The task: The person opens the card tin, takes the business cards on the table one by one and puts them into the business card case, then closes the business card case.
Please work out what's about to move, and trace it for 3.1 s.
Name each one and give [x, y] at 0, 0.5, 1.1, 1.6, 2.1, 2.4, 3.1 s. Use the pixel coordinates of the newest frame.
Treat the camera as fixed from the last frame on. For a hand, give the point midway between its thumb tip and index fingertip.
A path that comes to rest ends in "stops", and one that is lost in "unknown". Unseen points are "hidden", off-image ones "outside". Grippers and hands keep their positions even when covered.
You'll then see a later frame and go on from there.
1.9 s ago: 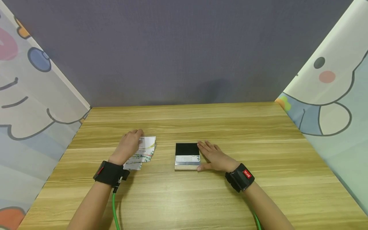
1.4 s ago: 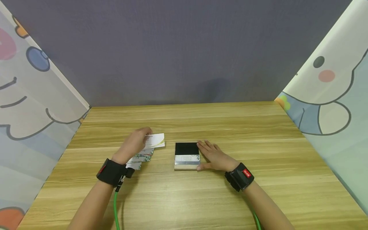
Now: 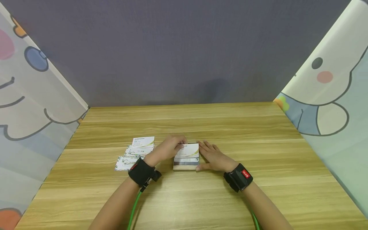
white business card with yellow swoosh: [187, 151] [187, 153] [187, 157] stops
left hand: [184, 148] [184, 150] [184, 156] [184, 160] [183, 157] [174, 151] unknown

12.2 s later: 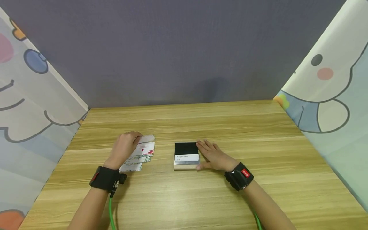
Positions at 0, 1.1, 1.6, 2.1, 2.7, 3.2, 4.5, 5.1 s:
white business card with green leafy border: [145, 139] [174, 143] [186, 147] [187, 151] [187, 154] [188, 156] stops
left hand: [138, 139] [171, 140] [183, 144] [185, 149] [186, 152] [185, 155] [184, 157] [161, 151]

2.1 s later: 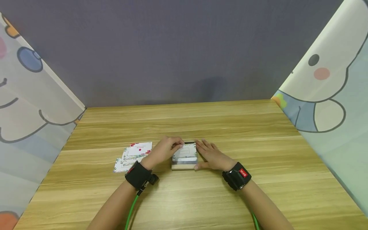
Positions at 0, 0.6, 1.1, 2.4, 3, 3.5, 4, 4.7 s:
white business card with green leafy border: [185, 151] [185, 154] [185, 156] stops
left hand: [183, 148] [183, 151] [183, 155] [182, 157] [159, 151] [139, 151] [133, 152] [134, 154]

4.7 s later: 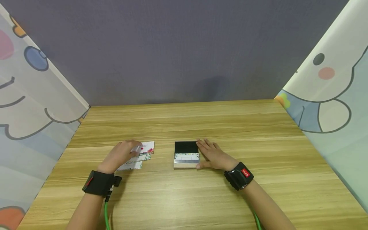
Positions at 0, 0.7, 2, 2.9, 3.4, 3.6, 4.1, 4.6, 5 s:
white business card with red flowers: [144, 148] [143, 139] [178, 144] [187, 153] [187, 154] [187, 155] stops
left hand: [137, 153] [133, 139] [173, 141] [184, 150] [184, 155] [184, 156] [184, 159] [182, 156] [167, 148]

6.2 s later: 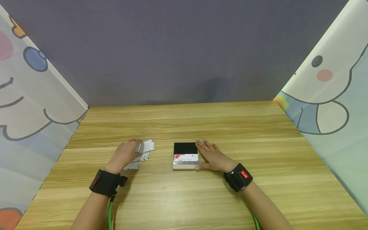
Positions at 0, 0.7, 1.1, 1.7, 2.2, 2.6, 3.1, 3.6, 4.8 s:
white business card with green leafy border: [145, 146] [145, 145] [145, 146] [153, 144] [170, 143] [185, 147] [186, 150] [186, 154] [187, 158]
left hand: [138, 151] [139, 150] [138, 147] [146, 143] [165, 141] [181, 145] [183, 147] [184, 150] [184, 159]

